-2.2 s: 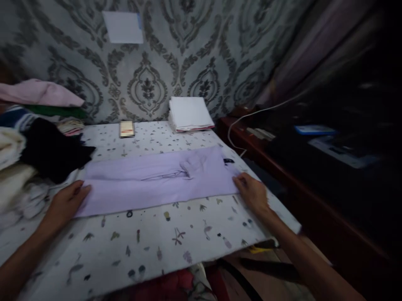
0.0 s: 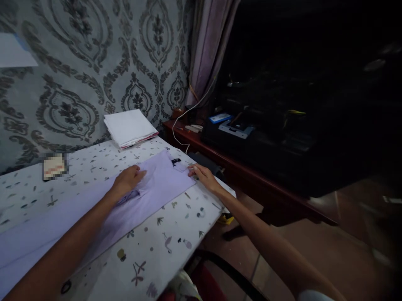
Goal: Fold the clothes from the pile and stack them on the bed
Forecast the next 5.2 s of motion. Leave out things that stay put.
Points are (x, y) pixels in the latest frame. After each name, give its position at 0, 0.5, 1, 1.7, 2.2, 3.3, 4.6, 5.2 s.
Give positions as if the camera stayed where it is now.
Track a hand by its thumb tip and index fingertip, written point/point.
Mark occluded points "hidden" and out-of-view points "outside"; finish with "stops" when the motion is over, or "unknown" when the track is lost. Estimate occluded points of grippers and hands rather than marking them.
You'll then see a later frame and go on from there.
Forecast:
lavender T-shirt: (110, 213) (113, 205) (99, 215) (119, 211) (116, 208) (128, 195) (140, 191) (141, 192)
left hand: (145, 172)/(140, 172) (145, 167)/(145, 166) (144, 183)/(145, 173) (136, 188)/(134, 175) (16, 230)/(19, 218) (97, 172)/(95, 171) (111, 179)/(116, 172) (109, 179)/(115, 177)
right hand: (194, 166)/(188, 172) (190, 177)/(187, 172) (159, 168)/(155, 168) (152, 159)/(151, 155) (103, 206)/(101, 200) (104, 227)/(103, 222) (136, 199)/(135, 191) (114, 190)/(116, 180)

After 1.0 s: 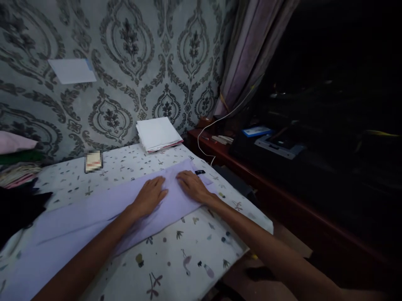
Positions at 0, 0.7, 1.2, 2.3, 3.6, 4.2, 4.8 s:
lavender T-shirt: (122, 213) (139, 213) (138, 210) (151, 201) (161, 198) (162, 200) (163, 195)
left hand: (166, 190)/(167, 180) (157, 194)/(156, 181) (61, 211)/(64, 201) (126, 173)/(125, 171) (136, 181)/(141, 175) (135, 181)/(141, 180) (138, 219)/(135, 198)
right hand: (181, 178)/(177, 176) (175, 167)/(174, 162) (127, 206)/(126, 200) (128, 228)/(127, 223) (157, 206)/(157, 197) (138, 192)/(140, 182) (141, 186)/(138, 182)

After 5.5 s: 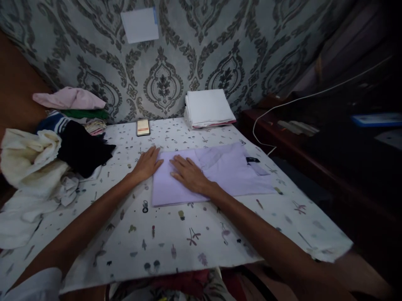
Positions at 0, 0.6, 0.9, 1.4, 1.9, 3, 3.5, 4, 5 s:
lavender T-shirt: (207, 174) (206, 174) (206, 176) (202, 173) (180, 178) (209, 175) (202, 176) (201, 176) (206, 173)
left hand: (163, 160)/(162, 151) (162, 180)/(161, 173) (158, 169)/(153, 166) (167, 166)/(167, 159) (154, 161)/(149, 154) (215, 190)/(214, 171) (182, 148)/(179, 150) (183, 142)/(179, 147) (182, 199)/(176, 203)
right hand: (172, 172)/(169, 162) (192, 198)/(190, 186) (186, 177)/(189, 164) (182, 167)/(182, 161) (171, 158)/(165, 156) (231, 162)/(225, 149) (200, 157)/(201, 150) (199, 157)/(201, 149) (176, 157)/(173, 152)

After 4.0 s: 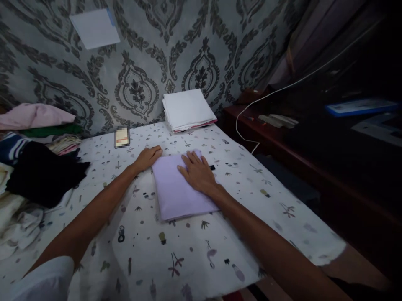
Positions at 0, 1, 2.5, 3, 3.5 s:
lavender T-shirt: (183, 186) (187, 187) (187, 190) (190, 99) (191, 103)
left hand: (161, 151)/(157, 157) (161, 219)/(155, 224) (162, 186)/(155, 175) (174, 101)/(168, 90) (184, 100)/(181, 86)
right hand: (178, 166)/(182, 156) (154, 169)/(152, 163) (192, 165)/(190, 163) (203, 96)/(202, 95) (191, 95)/(191, 87)

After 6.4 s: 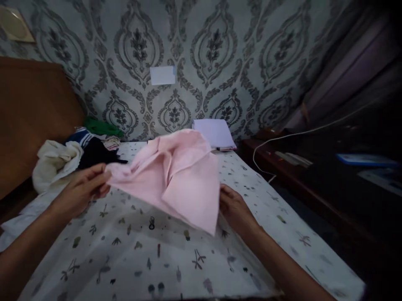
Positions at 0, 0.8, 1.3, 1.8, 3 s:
pink T-shirt with cartoon print: (176, 176) (161, 201) (171, 211) (171, 184) (184, 229)
left hand: (117, 177)/(109, 184) (144, 175)/(139, 180) (128, 186)/(129, 178) (115, 157)/(112, 156) (125, 215)/(132, 203)
right hand: (215, 187)/(214, 185) (186, 213)/(185, 216) (214, 206)/(214, 201) (249, 184)/(246, 180) (257, 253)/(261, 263)

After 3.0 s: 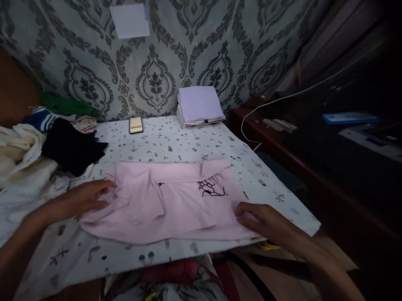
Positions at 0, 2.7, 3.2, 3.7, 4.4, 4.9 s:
pink T-shirt with cartoon print: (173, 203) hidden (167, 169) (159, 193) (160, 204) (158, 183)

